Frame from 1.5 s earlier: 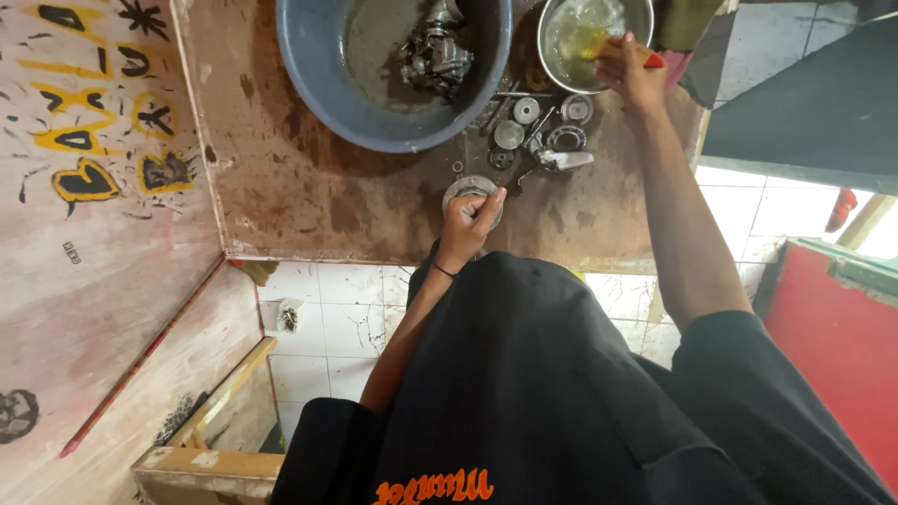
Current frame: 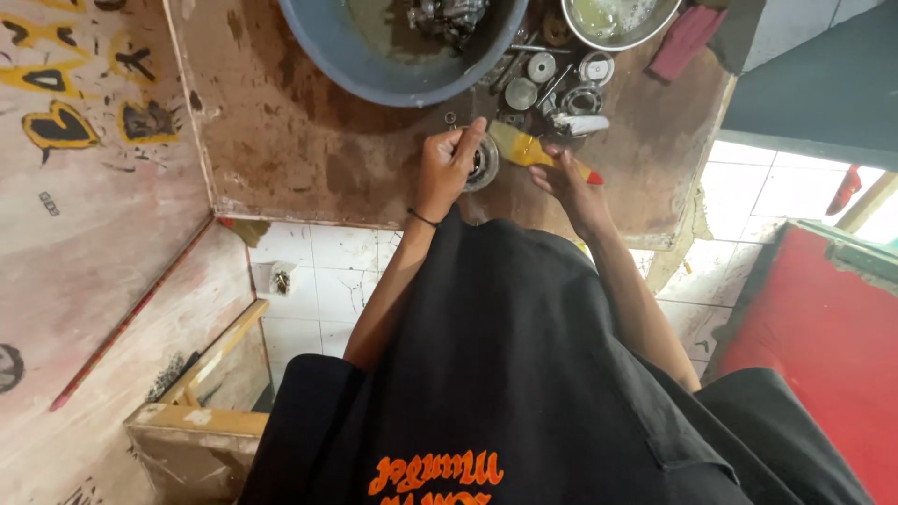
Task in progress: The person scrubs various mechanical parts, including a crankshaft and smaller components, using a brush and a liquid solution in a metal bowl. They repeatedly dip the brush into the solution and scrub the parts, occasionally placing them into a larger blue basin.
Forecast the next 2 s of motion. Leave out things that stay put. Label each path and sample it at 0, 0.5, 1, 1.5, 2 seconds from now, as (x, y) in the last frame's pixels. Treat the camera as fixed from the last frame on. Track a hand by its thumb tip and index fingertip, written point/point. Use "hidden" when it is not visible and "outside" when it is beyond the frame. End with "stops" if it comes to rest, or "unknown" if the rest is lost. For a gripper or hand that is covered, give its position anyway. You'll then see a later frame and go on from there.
yellow paintbrush with red tip: (542, 154) (539, 138) (556, 139) (558, 157) (531, 189)
left hand: (477, 126)/(463, 163) (483, 150)/(456, 175) (459, 132)/(457, 174) (488, 138)/(490, 153) (472, 150)/(465, 173)
right hand: (571, 155)/(547, 152) (562, 132)/(539, 134) (575, 137)/(552, 138) (579, 148)/(557, 151) (550, 176)/(534, 181)

